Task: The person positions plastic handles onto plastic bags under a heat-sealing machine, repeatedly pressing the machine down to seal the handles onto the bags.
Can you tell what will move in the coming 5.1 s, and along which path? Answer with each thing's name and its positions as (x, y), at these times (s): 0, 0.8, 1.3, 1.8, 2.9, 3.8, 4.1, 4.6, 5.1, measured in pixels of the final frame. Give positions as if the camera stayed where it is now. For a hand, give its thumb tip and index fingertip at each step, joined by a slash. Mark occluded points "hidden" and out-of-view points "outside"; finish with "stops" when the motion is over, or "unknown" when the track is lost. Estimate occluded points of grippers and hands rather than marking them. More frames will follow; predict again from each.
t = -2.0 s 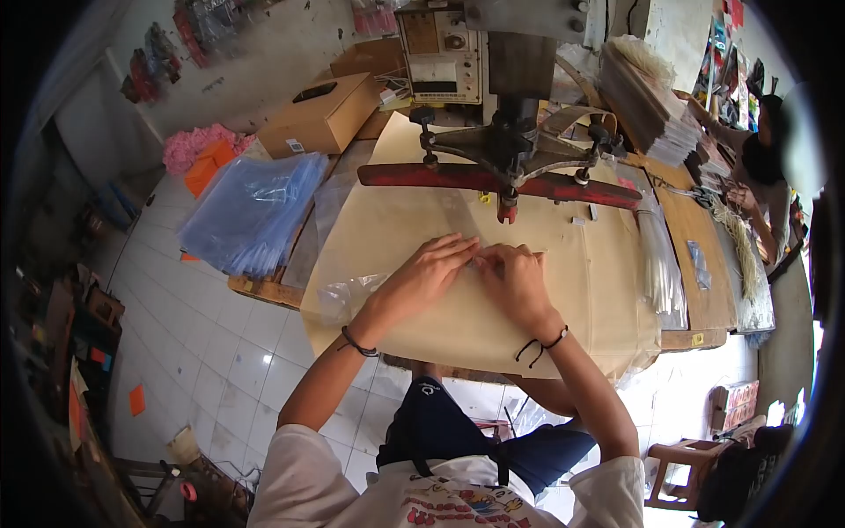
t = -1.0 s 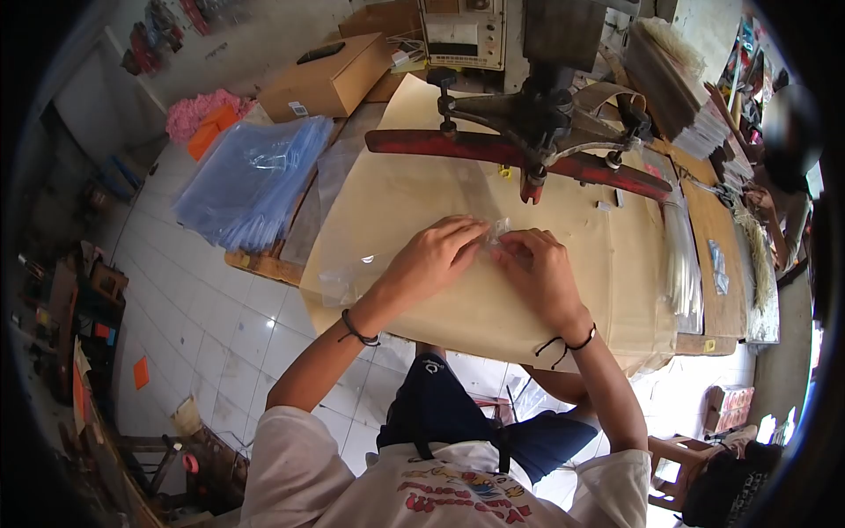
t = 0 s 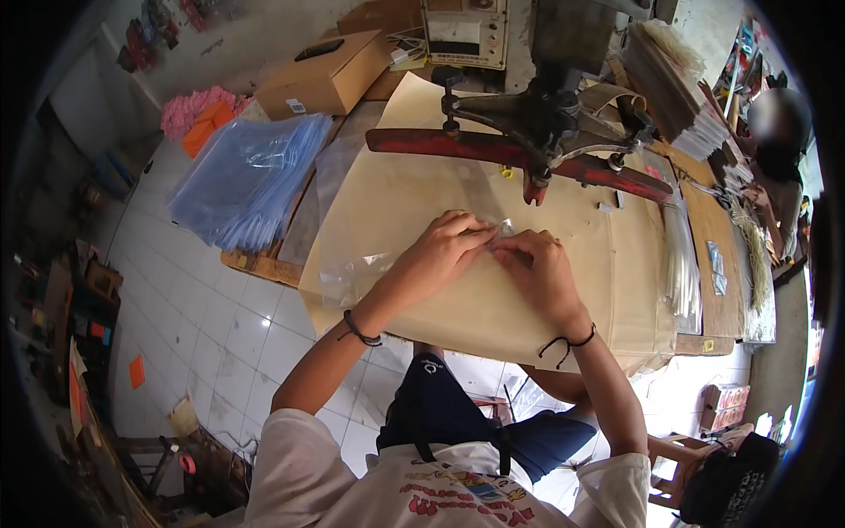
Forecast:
clear plastic bag: (400, 224) (405, 220) (406, 222) (398, 223) (388, 245) (372, 252) (365, 303) (397, 271) (404, 316)
left hand: (479, 250)/(494, 230) (474, 256)/(503, 235) (479, 266)/(498, 241) (479, 268)/(489, 241) (364, 320)/(350, 257) (326, 301)/(316, 292) (386, 478)/(344, 500) (492, 442)/(493, 372) (456, 409)/(454, 376)
right hand: (501, 257)/(498, 247) (507, 251)/(511, 242) (482, 290)/(500, 250) (472, 284)/(501, 240) (467, 283)/(487, 235) (463, 336)/(487, 282) (506, 326)/(503, 313) (512, 348)/(489, 347) (488, 352)/(483, 317)

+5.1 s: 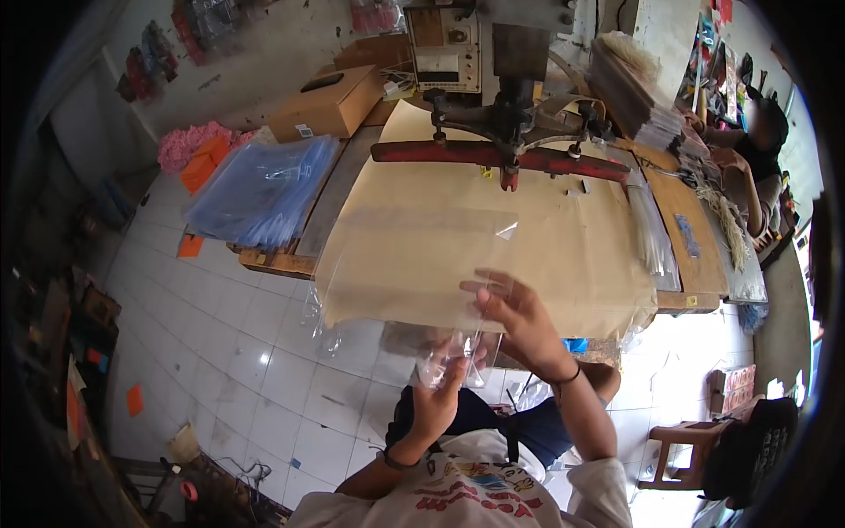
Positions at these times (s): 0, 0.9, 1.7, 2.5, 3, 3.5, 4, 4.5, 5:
clear plastic bag: (412, 277) (410, 222) (462, 186) (495, 190) (491, 173) (499, 174) (507, 172) (512, 167) (515, 166)
left hand: (463, 361)/(458, 335) (380, 288)/(380, 269) (396, 208)/(382, 196) (426, 222)/(445, 196) (438, 191)/(445, 177) (444, 185)/(454, 172) (451, 188)/(483, 175) (462, 188)/(491, 173) (463, 182)/(478, 167)
right hand: (483, 291)/(477, 275) (507, 212)/(503, 200) (542, 191)/(532, 186) (555, 218)/(547, 197) (543, 205)/(537, 178) (544, 202)/(535, 183) (542, 199)/(537, 185) (553, 197)/(548, 183) (557, 193)/(551, 181)

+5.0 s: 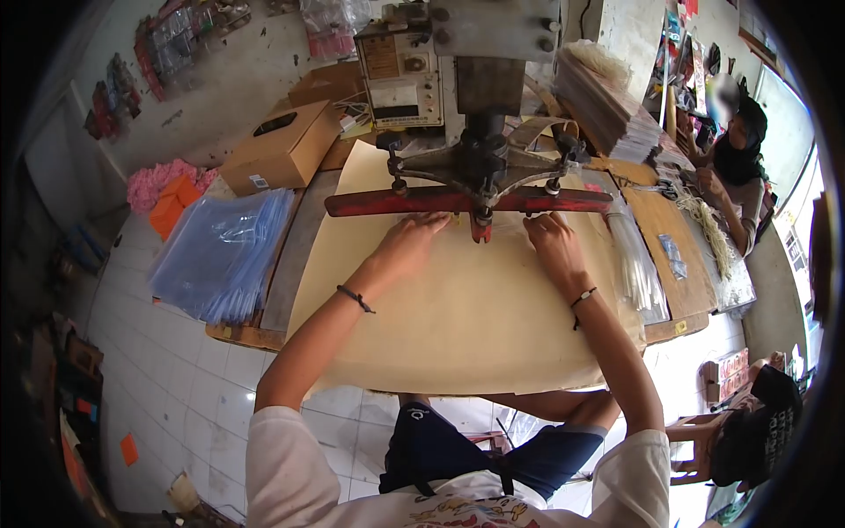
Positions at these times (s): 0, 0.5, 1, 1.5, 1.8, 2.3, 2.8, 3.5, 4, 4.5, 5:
clear plastic bag: (486, 211) (492, 199) (507, 206) (505, 204) (508, 204) (507, 203) (502, 199) (503, 205) (503, 205) (492, 210) (493, 212)
left hand: (430, 234)/(445, 215) (456, 230)/(459, 220) (458, 228)/(462, 224) (456, 235)/(486, 222) (458, 234)/(485, 223) (458, 240)/(466, 226) (451, 250)/(446, 243) (441, 254)/(433, 226) stops
right hand: (534, 236)/(526, 223) (533, 240)/(538, 215) (535, 247)/(550, 218) (534, 249)/(534, 225) (536, 246)/(540, 226) (535, 245)/(543, 228) (541, 249)/(547, 224) (542, 249)/(547, 225) (543, 248)/(552, 224) stops

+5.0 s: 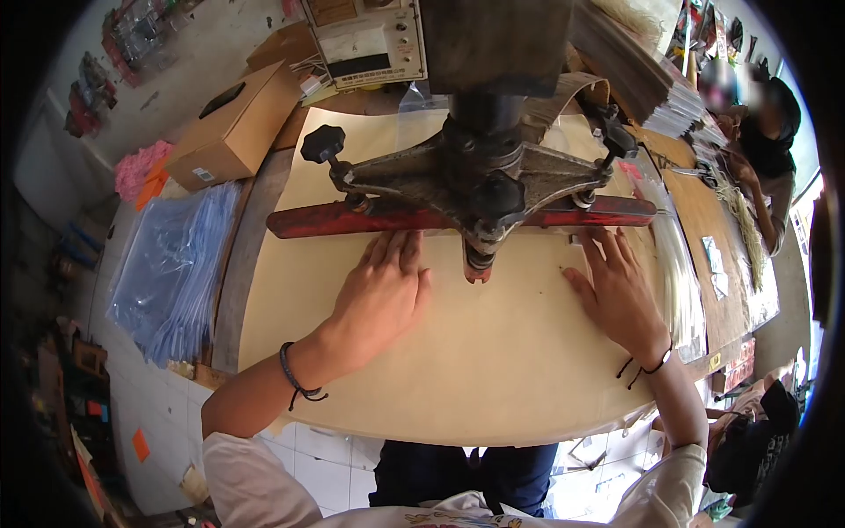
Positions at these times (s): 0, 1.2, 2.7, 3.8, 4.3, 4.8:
left hand: (422, 274)/(410, 231) (419, 284)/(402, 236) (379, 428)/(367, 410) stops
right hand: (571, 272)/(587, 231) (586, 273)/(596, 243) (697, 344)/(694, 342) (701, 290)/(700, 286) (703, 288)/(701, 280) (707, 314)/(703, 303)

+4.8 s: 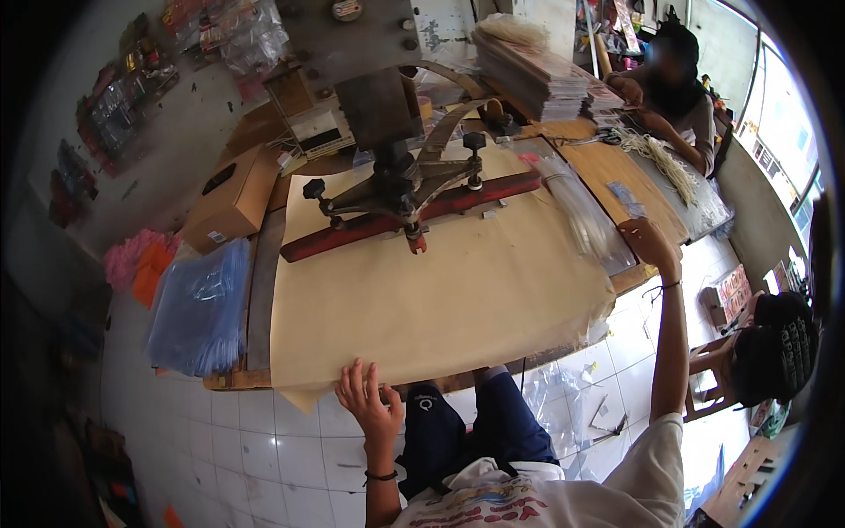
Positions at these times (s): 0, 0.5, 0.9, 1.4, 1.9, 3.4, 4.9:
clear plastic handle strip: hidden hidden hidden hidden hidden (473, 315) (444, 252)
left hand: (385, 387)/(371, 364) (385, 388)/(370, 364) (385, 387)/(369, 363) (384, 387)/(369, 363) (385, 384)/(371, 368) (461, 330)/(463, 313) (389, 269)/(398, 256)
right hand: (626, 235)/(621, 229) (638, 253)/(633, 246) (633, 257)/(633, 254) (621, 200)/(620, 196) (607, 202)/(598, 201) (491, 301)/(487, 297) (495, 241)/(493, 237)

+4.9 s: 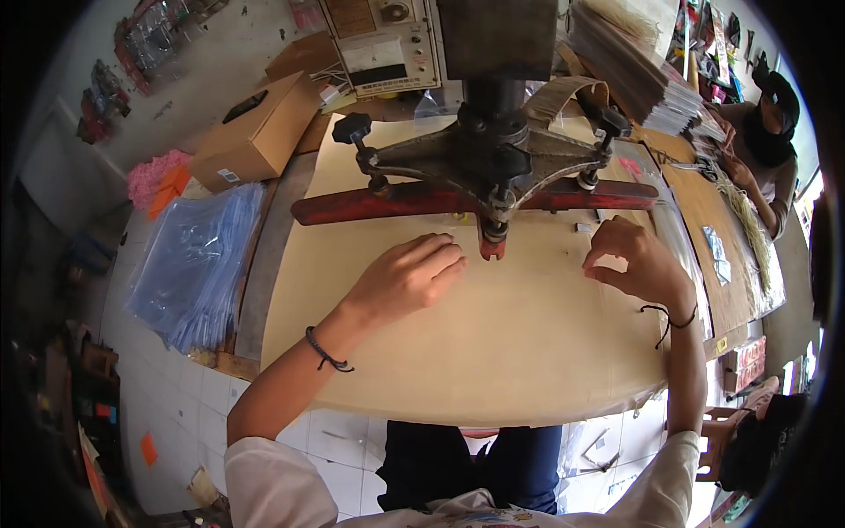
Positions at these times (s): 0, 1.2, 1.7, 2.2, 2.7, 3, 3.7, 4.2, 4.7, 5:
clear plastic handle strip: (526, 269) (510, 271) stops
left hand: (443, 272)/(462, 259) (450, 245)/(451, 236) (452, 244)/(452, 237) (448, 247)/(453, 237) (450, 246)/(452, 237) (450, 247)/(452, 239) (450, 244)/(455, 234) (451, 243)/(455, 230) (442, 252)/(454, 220) (442, 253)/(453, 218)
right hand: (593, 271)/(592, 265) (578, 274)/(579, 269) (575, 272)/(575, 268) (575, 273)/(574, 269) (572, 275)/(572, 270) (574, 275)/(572, 270) (575, 276)/(571, 271) (577, 269)/(575, 265) (556, 268)/(557, 261) (563, 257)/(558, 250)

